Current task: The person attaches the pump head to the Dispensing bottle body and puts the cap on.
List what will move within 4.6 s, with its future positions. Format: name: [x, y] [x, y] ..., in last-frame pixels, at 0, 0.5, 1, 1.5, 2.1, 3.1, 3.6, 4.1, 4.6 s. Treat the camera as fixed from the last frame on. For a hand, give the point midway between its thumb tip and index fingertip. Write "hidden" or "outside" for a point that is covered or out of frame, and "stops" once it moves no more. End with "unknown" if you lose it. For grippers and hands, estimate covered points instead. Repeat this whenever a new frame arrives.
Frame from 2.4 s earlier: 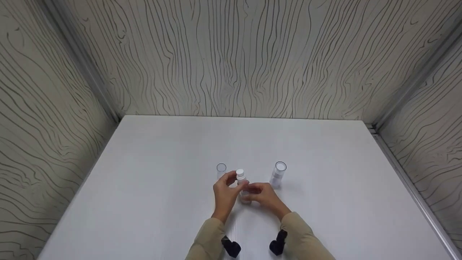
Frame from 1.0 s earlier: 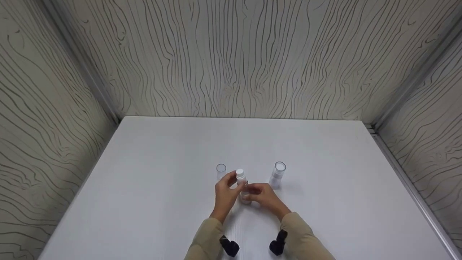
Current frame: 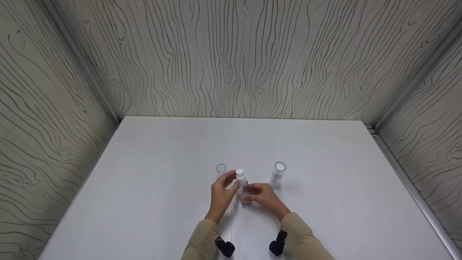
left hand: [243, 182] [234, 182] [226, 182] [221, 182] [222, 180] [226, 174] stops

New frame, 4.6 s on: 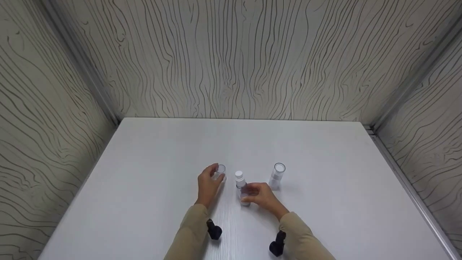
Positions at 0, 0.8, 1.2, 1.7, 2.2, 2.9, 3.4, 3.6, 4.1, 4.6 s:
clear plastic cap: [220, 172] [217, 171] [216, 168] [219, 166] [223, 167] [226, 168] [229, 170] [229, 171] [231, 173] [233, 175]
left hand: [227, 175] [222, 175] [222, 172] [222, 170] [223, 169] [227, 170] [229, 172] [230, 173] [233, 175] [236, 177]

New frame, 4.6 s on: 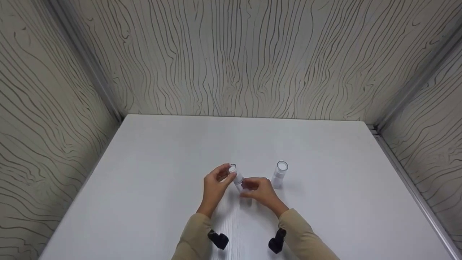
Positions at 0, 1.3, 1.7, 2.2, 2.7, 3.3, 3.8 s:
clear dispensing bottle body: [243, 190] [241, 191] [240, 189] [238, 185] [236, 180] stops
white pump head: [235, 174] [234, 173] [233, 172] [234, 167] stops
left hand: [238, 175] [239, 176] [234, 172] [228, 178] [226, 181] [229, 183] [227, 185]
right hand: [246, 193] [242, 195] [242, 192] [241, 188] [240, 184] stops

